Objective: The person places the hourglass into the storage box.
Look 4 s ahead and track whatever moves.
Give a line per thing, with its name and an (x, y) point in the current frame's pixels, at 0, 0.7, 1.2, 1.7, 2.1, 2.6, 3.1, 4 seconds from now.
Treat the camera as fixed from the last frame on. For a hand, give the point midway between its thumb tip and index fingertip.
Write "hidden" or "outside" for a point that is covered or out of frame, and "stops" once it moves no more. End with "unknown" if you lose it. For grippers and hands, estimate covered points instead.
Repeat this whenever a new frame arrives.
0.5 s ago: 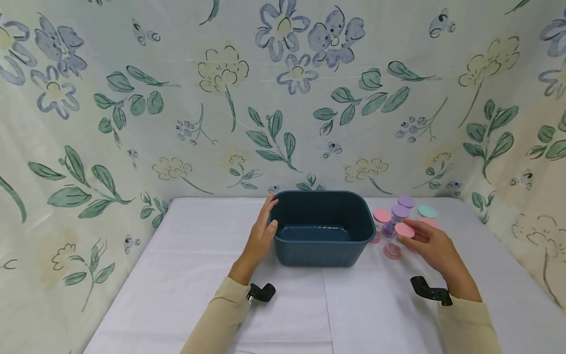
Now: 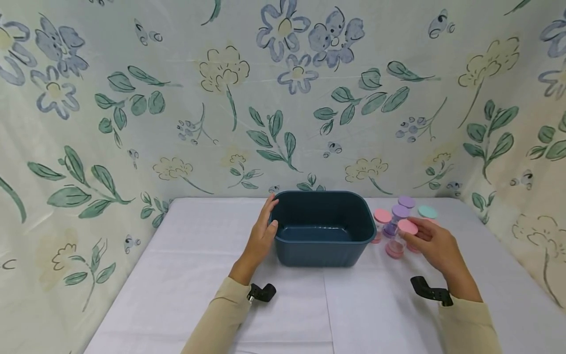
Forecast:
pink hourglass: (401, 239) (402, 235) (402, 226) (399, 211) (388, 204) (375, 202) (349, 206) (314, 218)
right hand: (410, 226) (413, 219) (415, 210) (409, 197) (397, 190) (382, 188) (354, 190) (316, 205)

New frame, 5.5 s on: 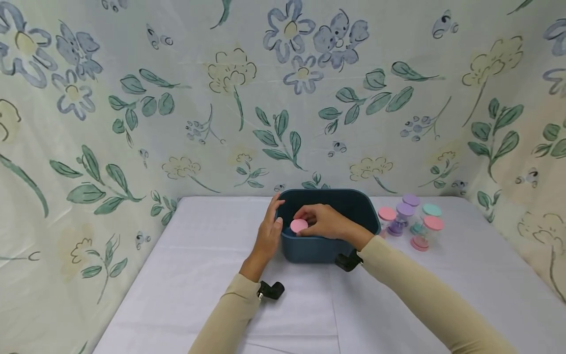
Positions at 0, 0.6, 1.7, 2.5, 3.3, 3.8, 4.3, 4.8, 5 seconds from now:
right hand: (300, 228) (301, 229) (312, 212) (372, 208) (428, 207) (440, 211) (443, 216) (441, 222) (439, 223)

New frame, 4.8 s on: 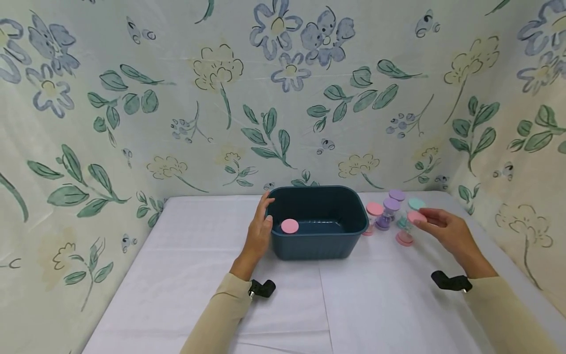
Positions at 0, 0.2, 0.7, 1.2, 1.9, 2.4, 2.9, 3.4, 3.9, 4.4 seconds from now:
pink hourglass: (410, 228) (411, 228) (410, 229) (409, 227) (409, 218) (402, 206) (388, 198) (368, 191) (340, 196) (322, 206)
right hand: (426, 216) (425, 217) (422, 220) (421, 216) (420, 206) (412, 193) (397, 184) (376, 176) (346, 181) (327, 194)

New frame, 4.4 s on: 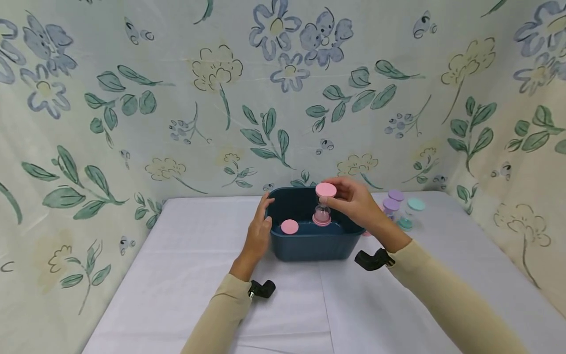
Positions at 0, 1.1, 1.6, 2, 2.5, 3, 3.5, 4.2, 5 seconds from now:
pink hourglass: (324, 205) (317, 217) (315, 221) (315, 223) (315, 224) stops
right hand: (328, 192) (318, 209) (317, 216) (316, 219) (316, 222) stops

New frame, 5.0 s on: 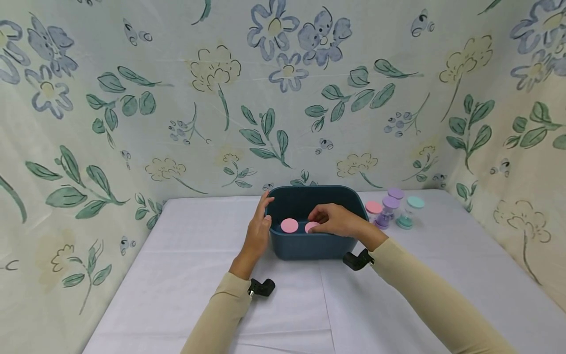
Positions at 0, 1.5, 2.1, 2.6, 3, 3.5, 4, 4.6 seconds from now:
right hand: (314, 226) (318, 211) (330, 205) (348, 200) (363, 195) (375, 193) (377, 198) (377, 202)

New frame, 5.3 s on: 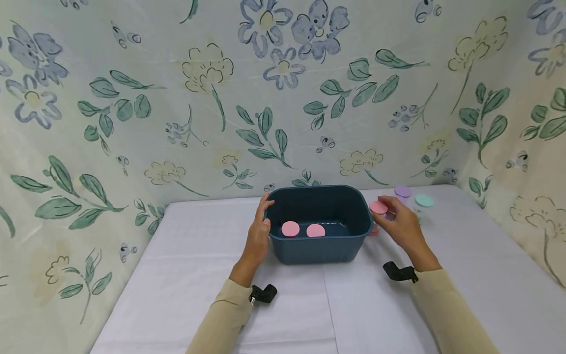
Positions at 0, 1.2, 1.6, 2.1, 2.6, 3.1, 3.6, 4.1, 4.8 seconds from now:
pink hourglass: (376, 218) (374, 219) (373, 219) (375, 215) (377, 214) (381, 208) (379, 206) (368, 207) (339, 215)
right hand: (382, 206) (382, 208) (383, 206) (387, 201) (389, 197) (396, 191) (398, 188) (389, 190) (369, 198)

